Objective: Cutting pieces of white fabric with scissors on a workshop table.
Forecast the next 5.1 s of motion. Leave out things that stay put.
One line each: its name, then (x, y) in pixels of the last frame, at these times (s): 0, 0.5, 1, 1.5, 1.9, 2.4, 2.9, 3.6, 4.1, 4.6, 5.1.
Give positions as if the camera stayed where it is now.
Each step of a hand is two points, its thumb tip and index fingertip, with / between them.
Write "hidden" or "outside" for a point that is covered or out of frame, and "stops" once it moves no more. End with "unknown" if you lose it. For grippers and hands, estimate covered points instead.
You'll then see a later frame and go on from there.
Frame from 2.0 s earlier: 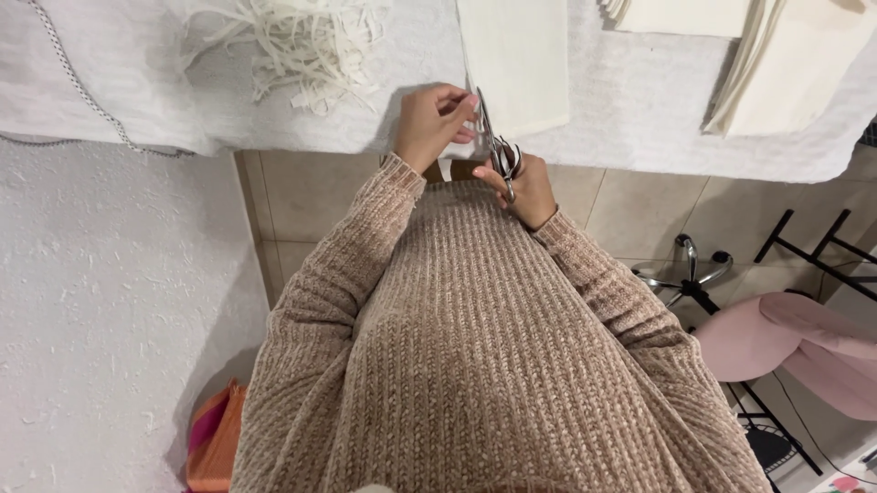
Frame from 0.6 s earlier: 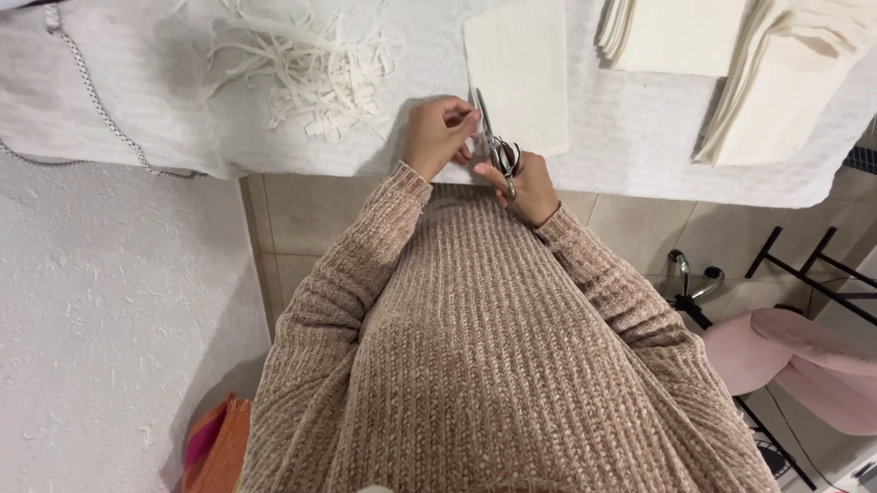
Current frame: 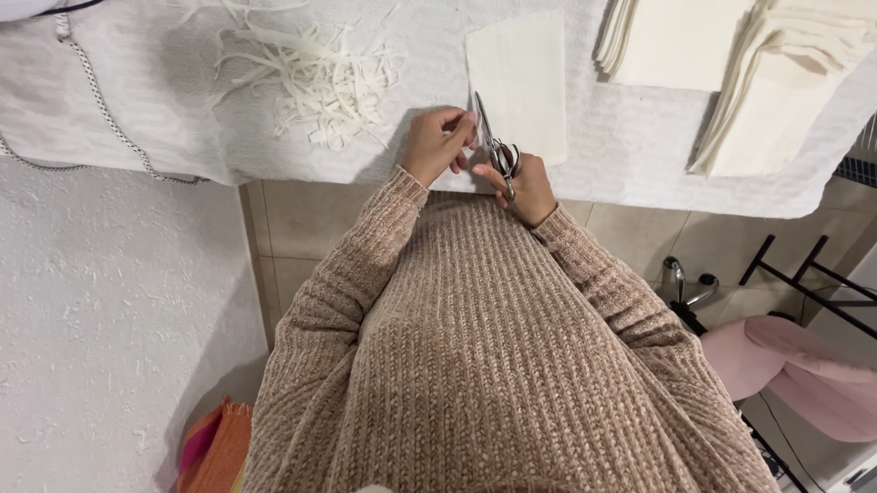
metal scissors: (495, 147) (492, 141) (494, 127) (495, 105) (496, 88) (511, 130) (495, 100) (559, 92) (620, 128) (647, 129) (632, 3)
hemmed white fabric piece: (519, 90) (519, 93) (522, 97) (523, 95) (531, 90) (525, 88) (526, 92) (529, 88) (529, 88) (568, 84) (558, 60)
thin white fabric strip: hidden hidden hidden hidden (473, 89) (464, 58) (464, 69) hidden hidden hidden hidden
left hand: (471, 118)/(476, 129) (472, 127)/(474, 127) (477, 129)/(476, 129) (479, 128)/(480, 130) (479, 139)/(479, 136) (468, 66)/(454, 44) (464, 72)/(457, 69) (464, 102)/(462, 92) (458, 37)/(460, 19) (564, 28)/(561, 20) (488, 96)/(486, 72)
right hand: (473, 167)/(491, 180) (467, 161)/(485, 175) (474, 145)/(494, 164) (474, 125)/(497, 146) (472, 105)/(492, 134) (499, 156)/(504, 166) (474, 114)/(492, 138) (530, 108)/(537, 120) (595, 136)/(614, 133) (613, 137)/(629, 127) (652, 14)/outside

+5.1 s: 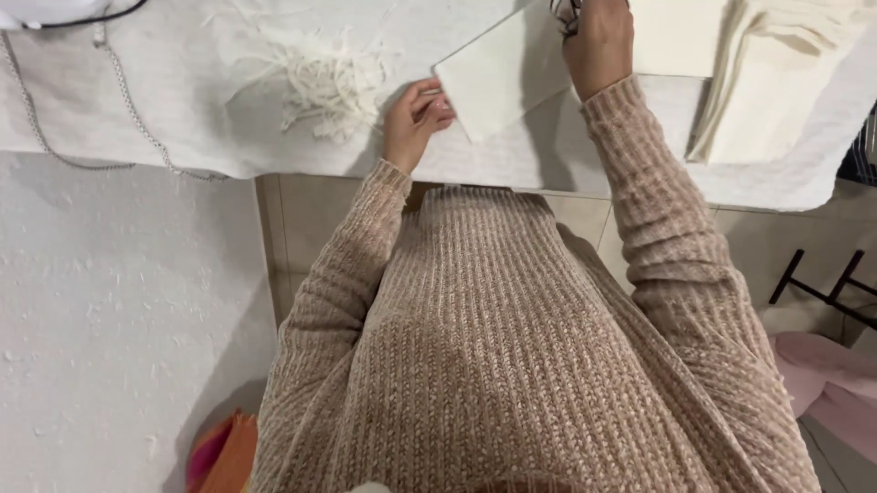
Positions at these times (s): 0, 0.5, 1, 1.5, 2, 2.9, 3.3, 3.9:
metal scissors: (565, 11) (506, 186) (489, 179) (490, 181) (507, 195) (489, 176) stops
left hand: (442, 105)/(440, 82) (457, 144)/(460, 141) (462, 146)/(462, 145) (459, 144)/(459, 142) (459, 140)/(458, 138) (458, 145)/(461, 142) stops
right hand: (587, 21)/outside (499, 214)/(502, 201) (476, 202)/(486, 197) (476, 205)/(488, 202) (499, 216)/(507, 218) (478, 199)/(489, 199) stops

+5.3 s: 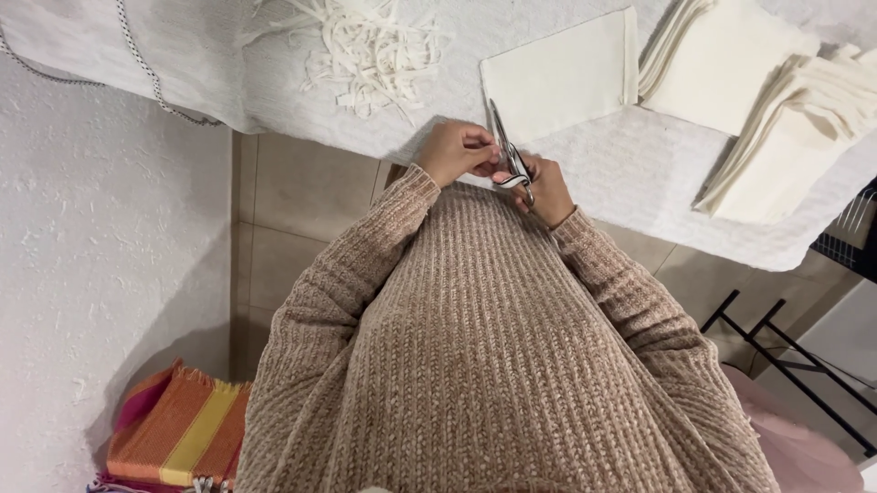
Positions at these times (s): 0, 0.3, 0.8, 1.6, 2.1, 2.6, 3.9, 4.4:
metal scissors: (510, 151) (509, 139) (507, 133) (505, 121) (516, 118) (518, 177) (472, 122) (487, 135)
hemmed white fabric piece: (560, 77) (560, 78) (558, 76) (556, 78) (567, 69) (560, 73) (516, 72) (528, 82)
thin white fabric strip: hidden hidden hidden (482, 110) (485, 98) hidden (416, 77) (433, 91)
left hand: (490, 150)/(493, 145) (491, 151)/(491, 147) (493, 153)/(491, 146) (490, 155)/(490, 149) (469, 141)/(471, 132) (466, 115)/(476, 77) (405, 65)/(426, 75) (421, 73)/(440, 89)
right hand: (491, 172)/(509, 180) (488, 159)/(506, 167) (485, 156)/(506, 165) (486, 142)/(505, 149) (491, 130)/(507, 135) (501, 199)/(498, 179) (462, 137)/(473, 156) (472, 155)/(485, 169)

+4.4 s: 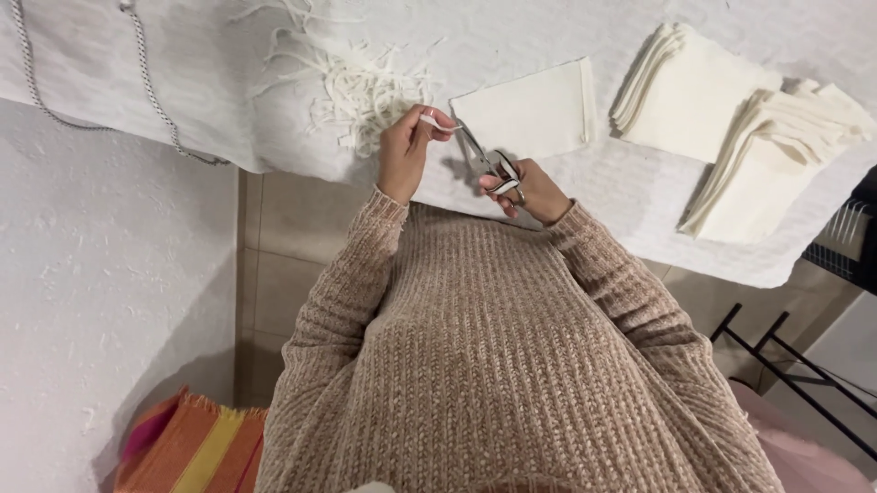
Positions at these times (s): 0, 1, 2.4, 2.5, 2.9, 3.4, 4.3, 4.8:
metal scissors: (491, 163) (561, 160) (601, 142) (601, 142) (601, 142) (601, 142) (601, 142) (563, 151)
hemmed white fabric piece: (526, 114) (497, 90) outside outside outside outside hidden hidden
hemmed white fabric piece: (693, 96) (693, 96) (693, 96) (693, 96) (686, 37) (678, 26) (514, 79) (487, 88)
left hand: (427, 109)/(445, 122) (457, 84)/(445, 39) outside outside (682, 0)/outside (674, 33)/(681, 32) (496, 137)/(486, 109) (454, 139)/(452, 128)
right hand: (478, 181)/(491, 194) (587, 171)/(574, 140) unknown

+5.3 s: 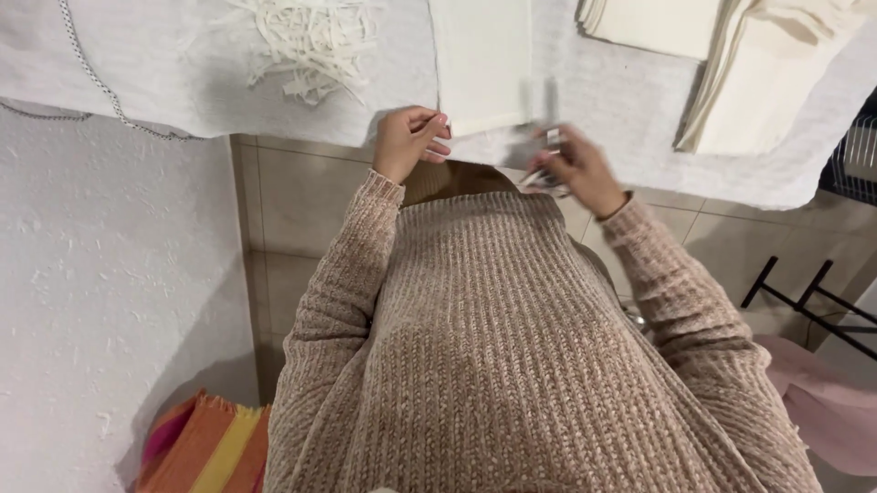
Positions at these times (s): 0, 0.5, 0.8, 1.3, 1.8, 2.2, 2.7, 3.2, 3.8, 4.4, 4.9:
metal scissors: (551, 144) (463, 189) (459, 186) (456, 182) (454, 167) (455, 156) (456, 144) (456, 129) (455, 117) (451, 88) (453, 79)
hemmed white fabric piece: (484, 60) (478, 73) (481, 78) (479, 82) (477, 73) (476, 69) (478, 67) (479, 65) (481, 60) (482, 58) (488, 58)
left hand: (440, 117)/(441, 118) (439, 132)/(437, 128) (438, 130)/(438, 128) (439, 133)/(438, 133) (438, 135)/(439, 133) (437, 137)/(438, 133) (435, 139)/(438, 137) (439, 144)/(437, 140) (435, 147)/(437, 141) (436, 151)/(439, 148) (438, 154)/(442, 150)
right hand: (538, 152)/(533, 137) (454, 220)/(464, 212) (444, 204)/(451, 198) (436, 197)/(448, 199) (433, 184)/(445, 189) (433, 169)/(446, 180) (434, 157)/(447, 170) (439, 139)/(451, 156) (434, 127)/(450, 145) (433, 101)/(448, 122) (434, 88)/(450, 108)

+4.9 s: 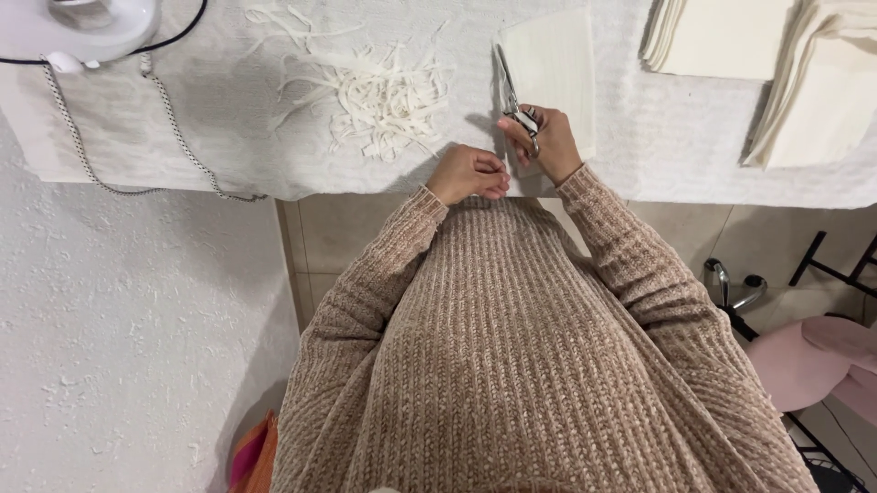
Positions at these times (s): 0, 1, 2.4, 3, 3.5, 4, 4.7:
metal scissors: (517, 110) (528, 102) (667, 8) (559, 207) (540, 198) (539, 195) (540, 188)
hemmed white fabric piece: (550, 86) (562, 86) (587, 85) (580, 95) (589, 98) stops
thin white fabric strip: (500, 123) (500, 98) hidden hidden hidden hidden hidden
left hand: (500, 178)/(502, 174) (497, 177)/(497, 171) (520, 108)/(515, 89) (519, 154)/(514, 151) (524, 157)/(521, 156) stops
right hand: (499, 120)/(514, 137) (506, 112)/(521, 117) (667, 22)/outside (551, 221)/(554, 212) (527, 211)/(535, 212) (521, 206)/(533, 211) (522, 197)/(533, 204)

